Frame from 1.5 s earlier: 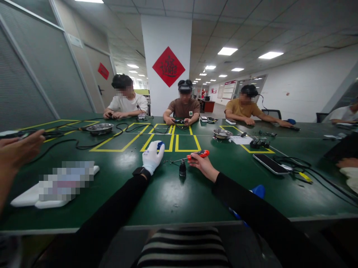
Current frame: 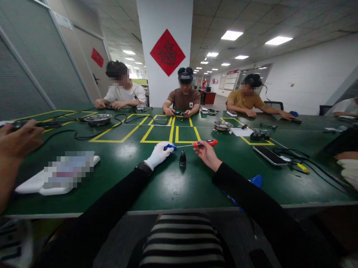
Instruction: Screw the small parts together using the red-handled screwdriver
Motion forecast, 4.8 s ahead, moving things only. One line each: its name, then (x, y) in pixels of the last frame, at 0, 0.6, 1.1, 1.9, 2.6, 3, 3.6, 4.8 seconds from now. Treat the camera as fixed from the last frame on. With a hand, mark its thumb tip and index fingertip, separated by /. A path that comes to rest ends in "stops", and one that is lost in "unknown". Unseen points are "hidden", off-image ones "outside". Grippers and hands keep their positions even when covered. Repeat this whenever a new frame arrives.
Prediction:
red-handled screwdriver: (200, 144) (192, 159) (192, 162) (192, 162) (192, 162) (192, 162) (192, 162) (196, 156)
left hand: (173, 148)/(173, 148) (172, 144)/(175, 144) (179, 151)/(184, 146) (183, 155)/(185, 153) (186, 165)/(183, 158) (185, 165)/(182, 158) (185, 165)/(183, 157) (185, 164)/(185, 155)
right hand: (200, 141)/(198, 142) (193, 160)/(188, 158) (192, 149)/(190, 147) (188, 155)/(184, 154) (187, 159)/(186, 160) (186, 160)/(185, 161) (186, 160)/(185, 160) (196, 156)/(193, 157)

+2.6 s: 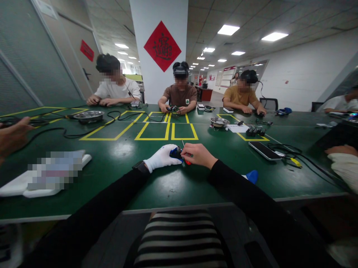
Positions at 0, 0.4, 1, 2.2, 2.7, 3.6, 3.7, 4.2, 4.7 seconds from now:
red-handled screwdriver: (187, 160) (187, 160) (187, 160) (192, 153) (210, 133) (205, 131) (204, 131) (200, 133) (200, 132)
left hand: (182, 162)/(179, 155) (181, 162)/(179, 155) (181, 162)/(179, 154) (181, 161)/(181, 152) (184, 161)/(186, 143) (184, 159)/(186, 150) (184, 159)/(186, 150) (184, 160)/(185, 153) (185, 157)/(185, 154)
right hand: (183, 156)/(182, 157) (182, 157)/(181, 158) (182, 157)/(181, 157) (192, 153)/(190, 154) (207, 131)/(209, 128) (202, 132)/(203, 131) (200, 134)/(200, 132) (192, 141)/(191, 136) (193, 141)/(192, 135)

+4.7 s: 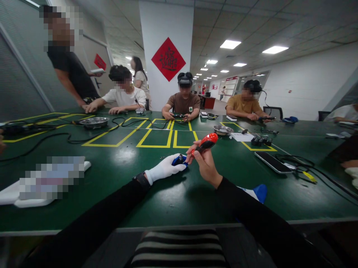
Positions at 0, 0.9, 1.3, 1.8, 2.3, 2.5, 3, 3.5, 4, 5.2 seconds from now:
right hand: (195, 151)/(195, 145) (198, 146)/(199, 140) (196, 146)/(198, 141) (197, 144)/(199, 140) (202, 144)/(200, 139) (202, 141)/(203, 141) (197, 145)/(201, 139) (199, 145)/(198, 139) (201, 145)/(199, 138) (198, 150)/(202, 138)

